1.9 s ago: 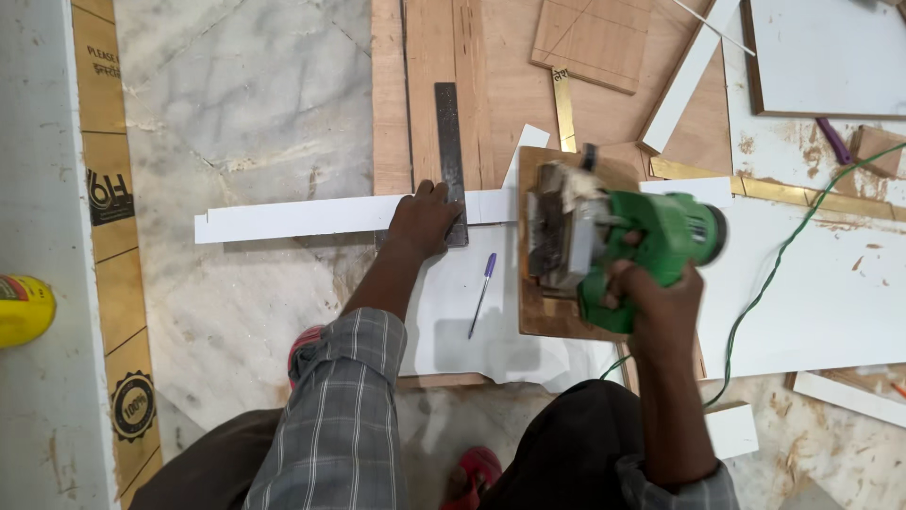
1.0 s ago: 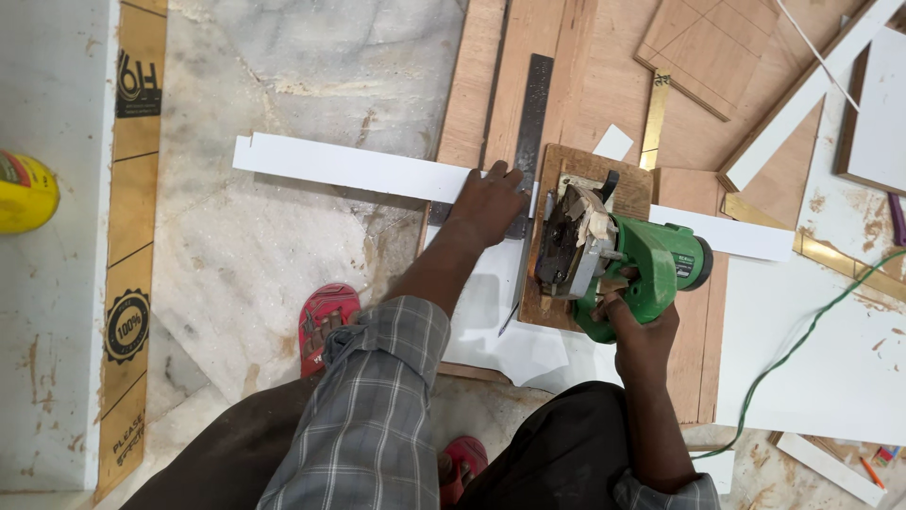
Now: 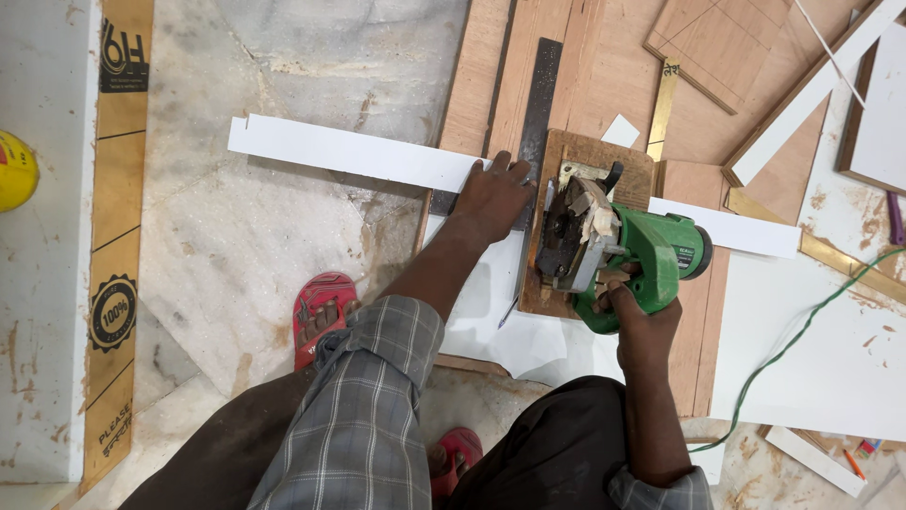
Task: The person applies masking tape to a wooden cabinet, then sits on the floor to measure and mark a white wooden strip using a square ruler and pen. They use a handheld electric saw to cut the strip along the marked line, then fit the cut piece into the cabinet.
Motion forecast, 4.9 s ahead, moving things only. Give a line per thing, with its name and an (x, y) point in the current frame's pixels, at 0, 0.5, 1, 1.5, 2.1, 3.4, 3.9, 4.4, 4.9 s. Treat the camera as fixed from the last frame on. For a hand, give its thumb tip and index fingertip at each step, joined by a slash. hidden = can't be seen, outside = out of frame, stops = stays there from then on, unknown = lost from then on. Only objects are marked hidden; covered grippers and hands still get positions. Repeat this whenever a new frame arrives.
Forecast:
left hand: (503, 209)/(525, 193) (503, 209)/(527, 193) (506, 210)/(528, 190) (521, 212)/(526, 189) (519, 213)/(527, 182) (515, 206)/(522, 190) stops

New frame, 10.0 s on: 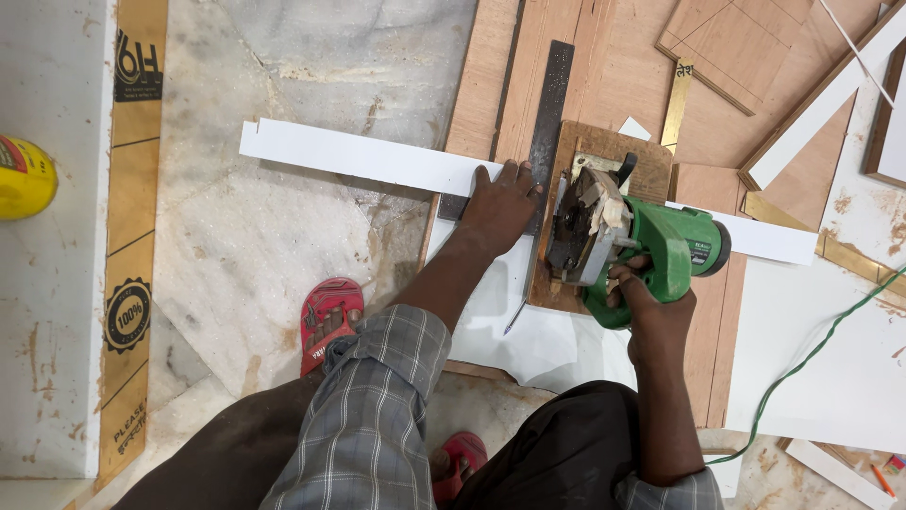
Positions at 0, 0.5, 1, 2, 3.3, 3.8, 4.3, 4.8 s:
right hand: (623, 278)/(630, 264) (621, 289)/(629, 277) (623, 288)/(632, 279) (622, 288)/(632, 281) (623, 287)/(632, 278) (623, 283)/(633, 275) (624, 288)/(633, 278) (623, 291)/(632, 283)

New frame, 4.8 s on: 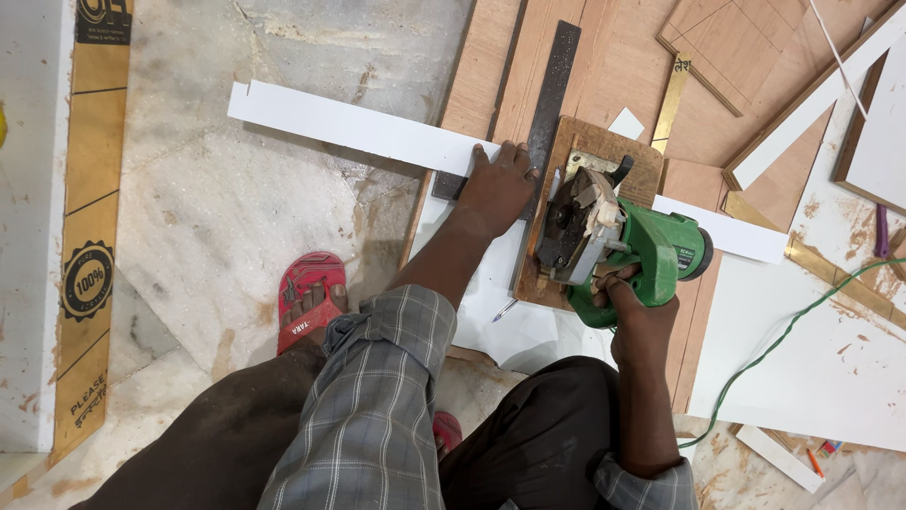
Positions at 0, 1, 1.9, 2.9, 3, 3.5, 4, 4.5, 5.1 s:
green handheld electric saw: (606, 227) (605, 223) (606, 220) (608, 211) (609, 211) (611, 205) (611, 200) (613, 196) (614, 191)
right hand: (611, 280)/(619, 273) (609, 280)/(620, 269) (611, 277)/(622, 268) (615, 267)/(625, 259) (615, 266)/(626, 257) (618, 260)/(629, 250) (620, 253)/(630, 244) (622, 249)/(633, 240) (623, 244)/(634, 235)

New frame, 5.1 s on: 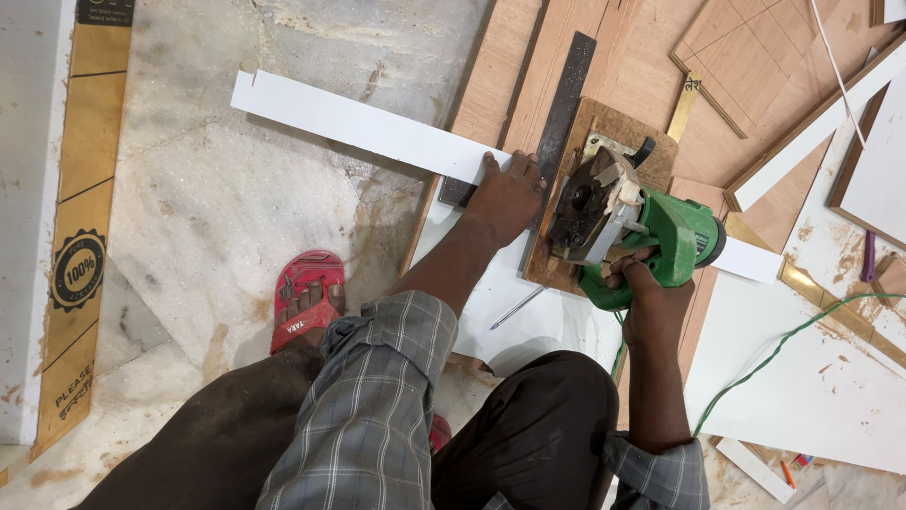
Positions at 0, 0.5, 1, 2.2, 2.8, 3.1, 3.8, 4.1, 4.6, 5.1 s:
green handheld electric saw: (621, 210) (622, 206) (625, 201) (724, 229) (756, 369) (743, 394) (765, 349) (756, 353) stops
white notched laminate strip: (395, 136) (395, 136) (394, 135) (413, 144) (447, 160) (461, 168) (483, 168) (478, 170) (478, 170) (462, 170)
white laminate strip offcut: hidden hidden hidden hidden (682, 239) (682, 239) (746, 223) stops
black metal try square: (559, 118) (560, 118) (561, 115) (564, 127) (579, 141) (585, 144) (599, 140) (595, 144) (607, 154) (645, 189)
left hand: (515, 205)/(530, 186) (517, 206)/(526, 191) (516, 206)/(523, 194) (512, 199)/(539, 181) (502, 206)/(540, 184) (523, 233)/(543, 182) (525, 233)/(546, 190) (520, 222)/(530, 212) (540, 231)/(549, 201) (520, 224)/(539, 160)
right hand: (627, 262)/(639, 254) (628, 259)/(640, 251) (631, 254)/(643, 245) (777, 253)/(775, 238) (741, 448)/(738, 438) (682, 426)/(683, 427) (689, 385)/(680, 368) (656, 420)/(636, 421) (574, 231)/(550, 230) (614, 255)/(607, 246)

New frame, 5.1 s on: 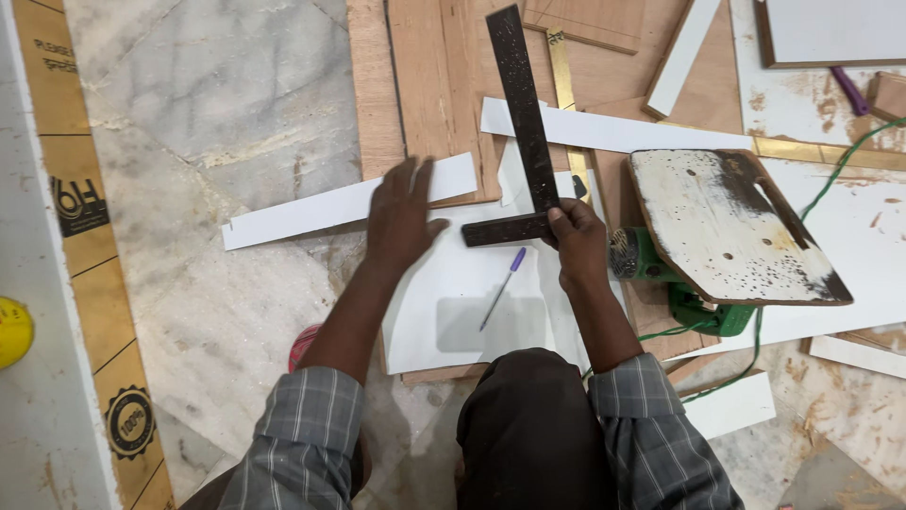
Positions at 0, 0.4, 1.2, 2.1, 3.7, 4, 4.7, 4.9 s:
white notched laminate strip: (348, 204) (329, 198) outside hidden hidden hidden hidden hidden
black metal try square: (531, 142) (571, 158) (559, 164) stops
ballpoint pen with purple cap: (503, 288) (503, 288) (520, 150) hidden hidden hidden hidden hidden
left hand: (450, 224)/(431, 164) (395, 180)/(399, 165) outside unknown
right hand: (552, 210)/(546, 205) (571, 208)/(571, 202) (490, 194)/(482, 194) unknown

